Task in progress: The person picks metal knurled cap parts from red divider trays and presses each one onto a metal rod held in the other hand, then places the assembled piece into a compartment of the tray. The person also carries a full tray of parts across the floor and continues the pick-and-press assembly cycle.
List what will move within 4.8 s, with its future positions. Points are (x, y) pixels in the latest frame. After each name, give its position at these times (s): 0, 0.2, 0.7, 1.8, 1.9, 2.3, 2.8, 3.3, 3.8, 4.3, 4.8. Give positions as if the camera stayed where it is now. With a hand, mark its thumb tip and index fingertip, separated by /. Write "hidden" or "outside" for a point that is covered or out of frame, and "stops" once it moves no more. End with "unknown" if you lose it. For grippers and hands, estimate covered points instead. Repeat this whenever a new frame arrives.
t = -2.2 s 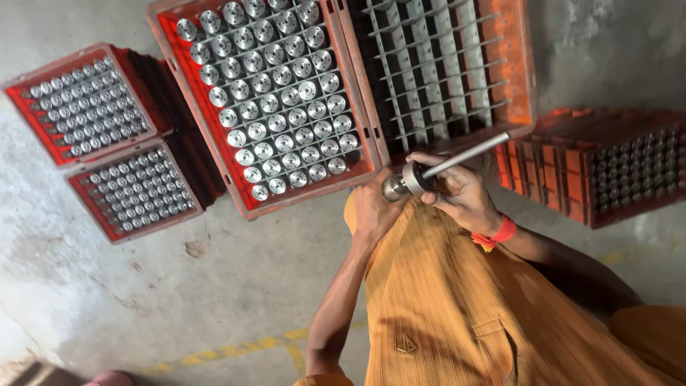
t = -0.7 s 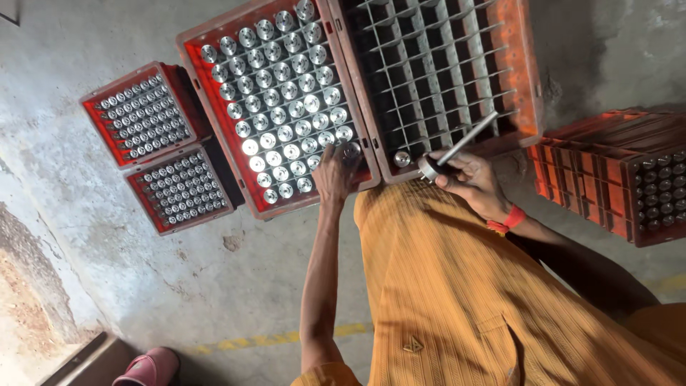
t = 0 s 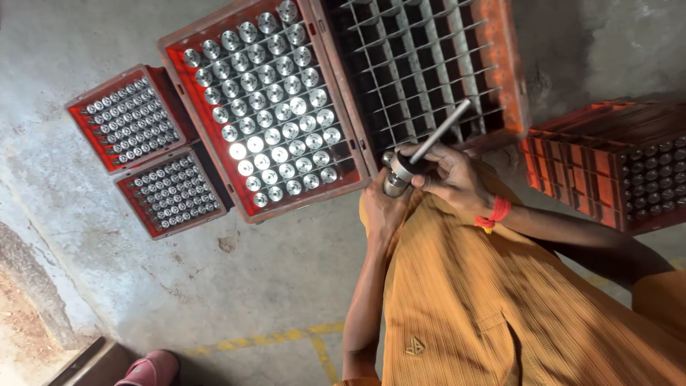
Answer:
metal rod tool with pinned round head: (414, 159) (433, 168) (485, 110) (441, 149) (433, 149) (424, 150) (454, 153) (499, 98) (480, 125) (455, 139) (418, 150)
shiny cylindrical metal cap: (393, 184) (413, 186) (399, 153) (408, 151) stops
shiny cylindrical metal cap: (331, 135) (331, 135) (331, 135) (314, 159) (334, 164) (404, 177) (434, 170) (421, 148) (427, 143) stops
shiny cylindrical metal cap: (325, 117) (325, 117) (325, 117) (325, 117) (325, 117) (325, 117) (325, 117) (325, 117) (322, 121) (319, 124) (364, 178)
left hand: (412, 184)/(397, 179) (435, 189)/(419, 177) (400, 162)/(388, 145) (315, 170)/(301, 146) (346, 159)/(341, 151) (419, 178)/(407, 171) (449, 176)/(432, 162) (413, 156)/(410, 141) (335, 147)/(326, 131) (334, 127)/(310, 113) (385, 171)/(376, 169)
right hand: (414, 183)/(405, 152) (433, 189)/(422, 160) (476, 131)/(475, 109) (434, 165)/(432, 143) (427, 166)/(425, 144) (422, 171)/(416, 143) (452, 176)/(444, 149) (487, 115)/(488, 96) (471, 139)/(472, 120) (449, 156)/(448, 135) (416, 168)/(411, 145)

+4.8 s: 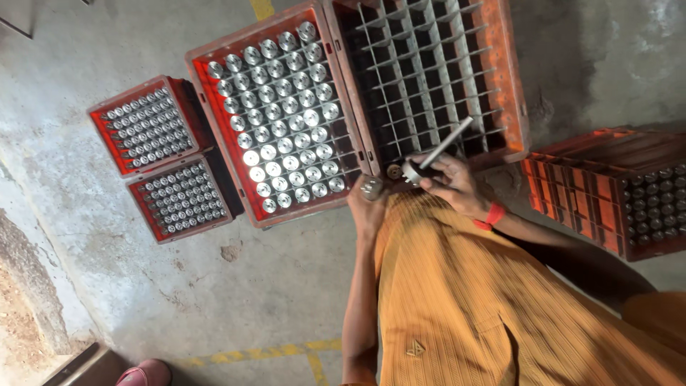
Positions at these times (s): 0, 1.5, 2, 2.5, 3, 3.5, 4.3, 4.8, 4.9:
metal rod tool with pinned round head: (423, 165) (480, 147) (466, 159) (431, 160) (456, 158) (502, 126) (468, 145) (429, 152) (422, 156)
shiny cylindrical metal cap: (371, 190) (453, 152) stops
shiny cylindrical metal cap: (330, 110) (331, 131) (316, 139) (405, 182) (443, 179) (474, 146) stops
shiny cylindrical metal cap: (324, 91) (324, 91) (324, 91) (324, 91) (324, 91) (324, 91) (322, 94) (381, 175) (400, 182)
left hand: (390, 184)/(382, 182) (335, 125)/(313, 111) (332, 142)/(309, 130) (413, 185)/(402, 180) (460, 185)/(441, 168) (442, 169)/(445, 162) (335, 93)/(311, 85) (396, 171)/(389, 166) (411, 183)/(398, 175)
right hand: (421, 182)/(416, 161) (473, 162)/(472, 144) (459, 173)/(458, 153) (430, 177)/(426, 154) (458, 173)/(449, 153) (494, 141)/(496, 120) (462, 162)/(461, 143) (427, 171)/(422, 147) (422, 174)/(416, 150)

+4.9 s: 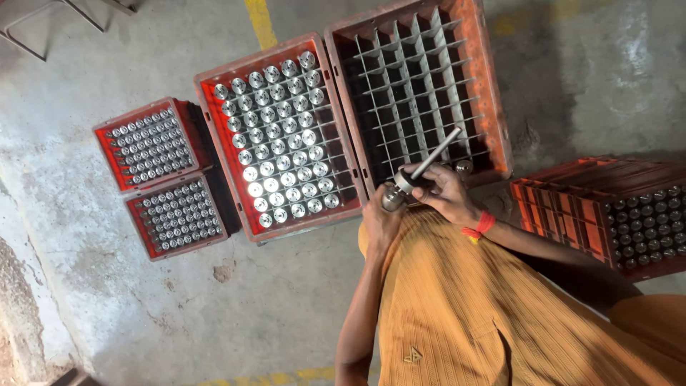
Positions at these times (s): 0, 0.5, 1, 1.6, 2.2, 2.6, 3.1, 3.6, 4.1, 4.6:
metal rod tool with pinned round head: (414, 176) (443, 174) (513, 143) (474, 172) (454, 184) (423, 184) (446, 157) (473, 160) (462, 178) (464, 182)
shiny cylindrical metal cap: (392, 199) (426, 195) (484, 161) stops
shiny cylindrical metal cap: (315, 95) (315, 95) (315, 95) (316, 97) (311, 159) (403, 204) (397, 195) (384, 171) stops
shiny cylindrical metal cap: (312, 78) (312, 78) (312, 78) (312, 78) (312, 78) (312, 78) (312, 78) (312, 78) (312, 77) (320, 134)
left hand: (404, 202)/(391, 194) (444, 203)/(427, 183) (449, 183)/(450, 174) (326, 112)/(304, 92) (324, 160)/(318, 152) (413, 210)/(399, 199) (413, 203)/(395, 186) (358, 178)/(358, 166) (320, 82)/(303, 59) (307, 155)/(308, 127)
right hand: (414, 193)/(408, 170) (444, 187)/(436, 169) (502, 156)/(504, 139) (468, 184)/(467, 167) (449, 197)/(446, 183) (425, 200)/(418, 179) (443, 172)/(439, 154) (466, 174)/(467, 157) (456, 188)/(458, 171) (459, 193)/(459, 180)

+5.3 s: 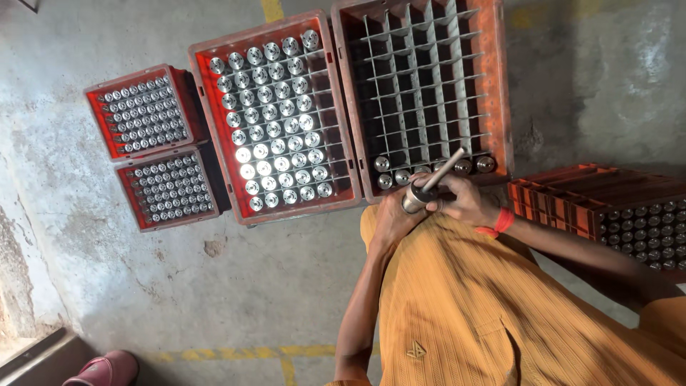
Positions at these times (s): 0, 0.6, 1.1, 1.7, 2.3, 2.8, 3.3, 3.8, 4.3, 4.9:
metal rod tool with pinned round head: (426, 189) (479, 156) (470, 184) (473, 196) (439, 173) (436, 179) (484, 160) (450, 176) (431, 179) (437, 187)
shiny cylindrical metal cap: (413, 200) (400, 164) (401, 158) stops
shiny cylindrical metal cap: (310, 40) (310, 40) (310, 40) (307, 39) (396, 184) (420, 195) (419, 154) stops
shiny cylindrical metal cap: (319, 173) (319, 173) (319, 173) (319, 173) (319, 173) (319, 173) (319, 173) (322, 173) (315, 179) (423, 200)
left hand: (433, 209)/(423, 190) (392, 191)/(403, 163) (330, 132)/(326, 106) (320, 36)/(294, 17) (407, 187)/(401, 181) (437, 206)/(427, 187) (412, 187)/(420, 175) (336, 174)/(312, 168) (337, 175)/(336, 174) (436, 209)/(430, 185)
right hand: (427, 207)/(419, 184) (471, 171)/(474, 152) (461, 197)/(465, 179) (464, 209)/(470, 191) (436, 190)/(434, 168) (437, 195)/(430, 173) (475, 172)/(479, 154) (443, 189)/(445, 170) (426, 193)/(425, 173) (436, 205)/(430, 180)

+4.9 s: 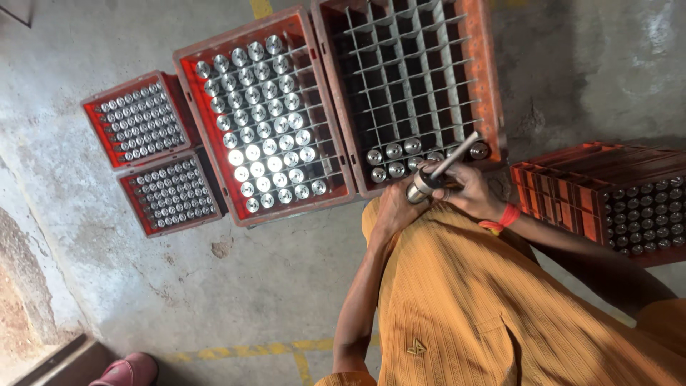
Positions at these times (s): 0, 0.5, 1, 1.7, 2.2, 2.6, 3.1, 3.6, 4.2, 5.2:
metal rod tool with pinned round head: (433, 177) (512, 125) (479, 154) (437, 165) (441, 164) (475, 165) (562, 123) (504, 145) (471, 159) (511, 112)
shiny cylindrical metal cap: (417, 192) (429, 144) stops
shiny cylindrical metal cap: (318, 187) (318, 187) (319, 185) (274, 189) (424, 182) (468, 180) (451, 135) stops
shiny cylindrical metal cap: (307, 154) (307, 154) (307, 154) (307, 154) (307, 154) (307, 154) (307, 154) (308, 158) (314, 180) (458, 143)
left hand: (433, 200)/(425, 175) (420, 172)/(427, 141) (329, 186)/(317, 177) (295, 184)/(291, 176) (437, 187)/(425, 175) (475, 192)/(459, 173) (432, 175)/(437, 160) (316, 168)/(296, 155) (343, 171)/(333, 167) (456, 166)/(450, 139)
right hand: (433, 195)/(425, 170) (498, 140)/(501, 121) (471, 166)/(472, 149) (433, 180)/(429, 162) (440, 182)/(435, 158) (477, 181)/(468, 162) (552, 137)/(552, 116) (496, 162)/(495, 139) (468, 176)/(463, 153) (502, 130)/(504, 107)

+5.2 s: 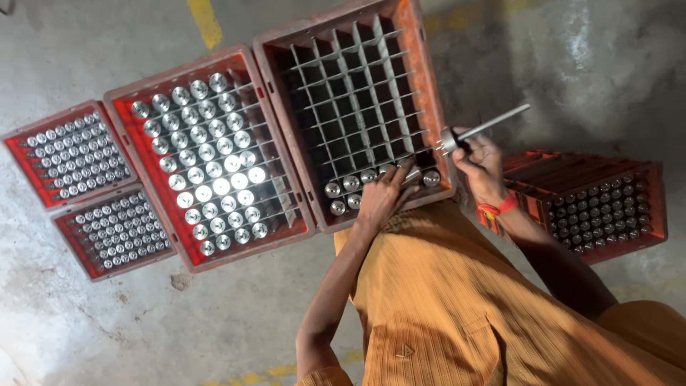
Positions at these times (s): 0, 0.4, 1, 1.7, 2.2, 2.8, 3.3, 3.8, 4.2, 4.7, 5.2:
metal rod tool with pinned round head: (460, 137) (457, 148) (424, 163) (397, 178) (401, 186) (428, 152) (419, 167) (393, 177) (401, 185) (407, 162) (420, 162)
shiny cylindrical metal cap: (413, 172) (426, 159) (426, 159) (426, 159) (426, 159) (426, 159) (426, 159) (426, 159) (426, 159) hidden hidden
shiny cylindrical metal cap: (256, 175) (256, 175) (257, 171) (362, 199) (387, 203) (328, 172) stops
shiny cylindrical metal cap: (248, 159) (248, 159) (248, 159) (248, 159) (248, 159) (248, 159) (250, 159) (351, 191) (388, 205) (371, 193) (347, 164)
left hand: (414, 189)/(407, 163) (397, 186)/(401, 175) (271, 160)/(248, 157) (377, 191)/(365, 184) (404, 212)/(392, 194) (328, 196)/(325, 170) (268, 158)/(243, 150) (372, 182)/(364, 179) (410, 208)/(396, 190) (386, 198)/(368, 179) (296, 164)/(296, 154)
right hand: (453, 154)/(453, 133) (450, 163)/(451, 144) (421, 177)/(418, 158) (399, 195)/(391, 170) (407, 202)/(395, 182) (423, 167)/(420, 149) (420, 183)/(416, 163) (395, 195)/(386, 171) (403, 203)/(395, 180) (406, 177)/(400, 159) (417, 178)/(413, 157)

